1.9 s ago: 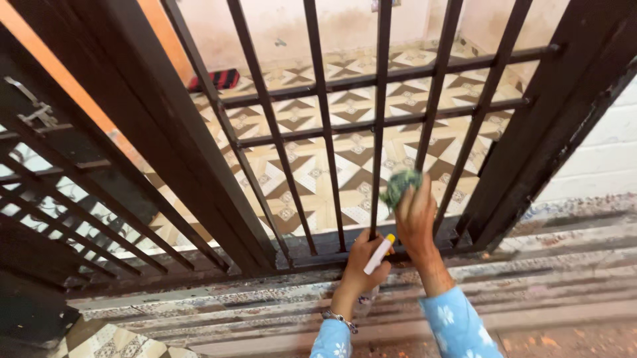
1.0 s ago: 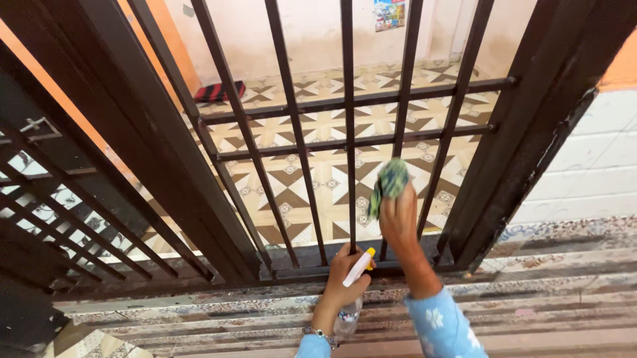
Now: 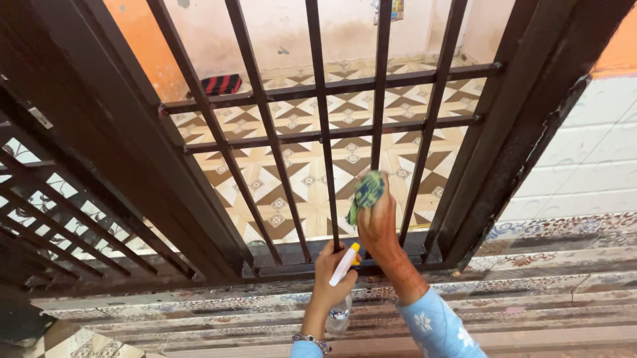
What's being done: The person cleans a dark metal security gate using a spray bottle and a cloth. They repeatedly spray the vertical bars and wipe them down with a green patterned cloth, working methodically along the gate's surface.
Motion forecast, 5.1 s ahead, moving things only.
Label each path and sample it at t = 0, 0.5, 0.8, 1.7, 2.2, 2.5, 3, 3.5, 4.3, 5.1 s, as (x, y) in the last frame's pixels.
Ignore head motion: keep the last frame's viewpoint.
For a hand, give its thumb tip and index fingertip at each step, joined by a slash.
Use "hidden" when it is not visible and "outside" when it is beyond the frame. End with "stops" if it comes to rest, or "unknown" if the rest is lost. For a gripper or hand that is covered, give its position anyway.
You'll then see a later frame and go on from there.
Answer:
green patterned cloth: (367, 192) (365, 210) (363, 219) (367, 237) (381, 153) (378, 174) (374, 236) (377, 174) (476, 229) (411, 207)
left hand: (350, 270)/(357, 259) (343, 280)/(339, 255) (349, 276)/(354, 261) (356, 274)/(353, 265) (358, 275)/(363, 265) (356, 275)/(361, 264) (356, 275)/(358, 257) (357, 272)/(363, 261) stops
right hand: (371, 199)/(363, 173) (366, 216)/(361, 203) (363, 230)/(365, 213) (363, 246)/(364, 233) (366, 159)/(354, 162) (365, 182)/(356, 178) (373, 245)/(367, 230) (370, 185)/(367, 169) (506, 223)/(498, 215) (416, 204)/(403, 203)

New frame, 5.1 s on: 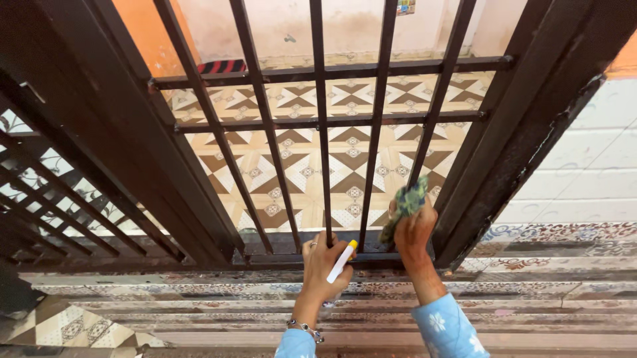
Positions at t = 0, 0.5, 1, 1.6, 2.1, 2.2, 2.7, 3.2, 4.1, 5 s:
green patterned cloth: (408, 202) (439, 177) (403, 223) (425, 146) (395, 241) (395, 241) (419, 158) (392, 199) (402, 181) (472, 155)
right hand: (413, 199)/(400, 197) (450, 188)/(421, 177) (390, 225)/(395, 214) (423, 133)/(402, 142) (400, 235)/(403, 219) (400, 240)/(412, 227) (413, 166)/(433, 148) (402, 204)/(389, 199) (418, 173)/(398, 174) (469, 156)/(471, 159)

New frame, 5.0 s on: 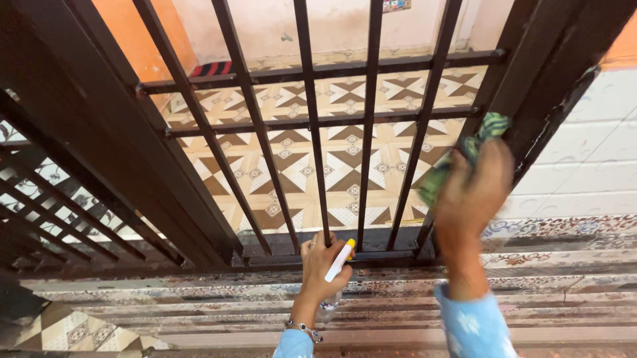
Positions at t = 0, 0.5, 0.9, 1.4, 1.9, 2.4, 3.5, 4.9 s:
green patterned cloth: (466, 151) (415, 228) (446, 134) (410, 233) (440, 148) (427, 207) (425, 231) (578, 86)
clear spray bottle with white and yellow head: (336, 267) (336, 269) (336, 269) (335, 271) (336, 269) (337, 268) (439, 288) (448, 294)
left hand: (345, 268)/(350, 255) (343, 268)/(350, 256) (345, 269)/(351, 254) (343, 269)/(349, 257) (345, 269)/(352, 254) (344, 271)/(350, 256) (449, 271)/(444, 255) (456, 290)/(452, 276)
right hand: (463, 153)/(465, 156) (416, 234)/(415, 229) (457, 126)/(453, 121) (413, 237)/(420, 230) (440, 159)/(453, 145) (424, 211)/(422, 201) (414, 267)/(414, 250) (594, 108)/(587, 79)

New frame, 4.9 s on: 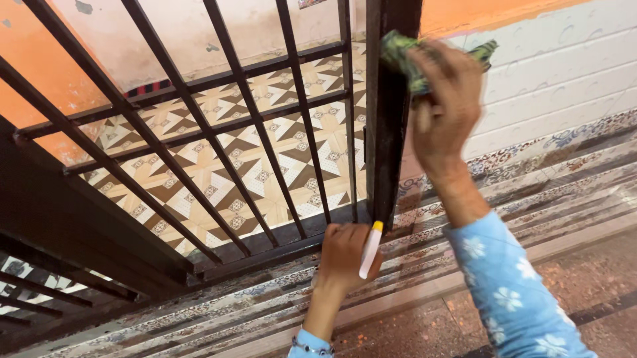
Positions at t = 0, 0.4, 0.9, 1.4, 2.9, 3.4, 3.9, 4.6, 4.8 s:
green patterned cloth: (413, 60) (383, 241) (390, 62) (371, 235) (362, 86) (363, 214) (360, 225) (354, 234) (360, 231)
clear spray bottle with white and yellow head: (369, 254) (320, 247) (327, 221) (324, 224) (330, 226) stops
left hand: (375, 248)/(370, 237) (329, 235)/(329, 222) (331, 216)/(331, 212) (328, 221)/(331, 207) (333, 227)/(332, 217) (333, 227)/(330, 217) (333, 226)/(331, 213) (334, 225)/(335, 210) (338, 227)/(337, 212)
right hand: (430, 75)/(415, 54) (375, 252)/(362, 233) (400, 102)/(397, 87) (386, 241)/(375, 234) (382, 92)/(378, 89) (368, 218)/(356, 210) (373, 244)/(361, 222) (365, 234)/(356, 214) (375, 256)/(363, 227)

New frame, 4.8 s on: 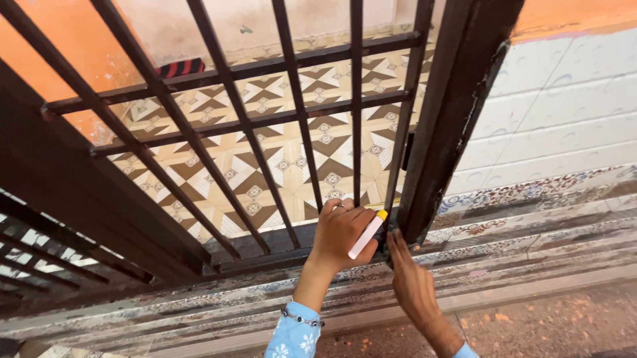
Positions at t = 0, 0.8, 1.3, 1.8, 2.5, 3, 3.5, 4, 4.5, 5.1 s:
green patterned cloth: (388, 239) (445, 168) (413, 222) (458, 135) (402, 245) (320, 268) (229, 279) (411, 230) (340, 183) (349, 131)
clear spray bottle with white and yellow head: (365, 237) (368, 234) (366, 235) (368, 235) (355, 252) (217, 341) (188, 329) (273, 295) (269, 258) (280, 241)
left hand: (371, 236)/(372, 219) (370, 235)/(370, 223) (368, 237)/(368, 225) (368, 235)/(369, 227) (361, 257)/(362, 241) (226, 331)/(224, 310) (195, 320)/(200, 305) (281, 287)/(283, 271) (274, 249)/(276, 228) (288, 236)/(293, 227)
right hand: (401, 268)/(391, 235) (462, 181)/(464, 165) (406, 237)/(409, 230) (457, 156)/(458, 153) (397, 255)/(404, 246) (310, 273)/(316, 266) (236, 294)/(234, 279) (410, 246)/(421, 234) (348, 186)/(356, 174) (349, 132)/(369, 130)

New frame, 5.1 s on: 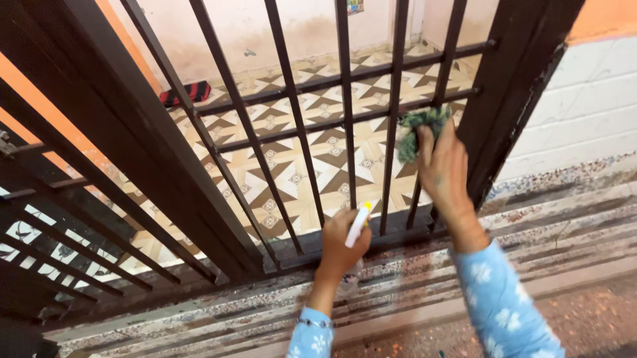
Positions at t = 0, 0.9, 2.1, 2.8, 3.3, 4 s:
green patterned cloth: (419, 129) (418, 122) (373, 162) (380, 134) (370, 223) (362, 251)
clear spray bottle with white and yellow head: (355, 232) (355, 236) (327, 221) (329, 225) stops
left hand: (364, 226)/(366, 218) (360, 229)/(364, 215) (330, 217)/(331, 201) (332, 220)/(329, 202) (329, 217)/(325, 199) (333, 223)/(328, 202)
right hand: (421, 129)/(435, 127) (426, 115)/(430, 113) (381, 161)/(390, 151) (393, 140)/(403, 119) (378, 227)/(384, 210) (385, 279)/(371, 239)

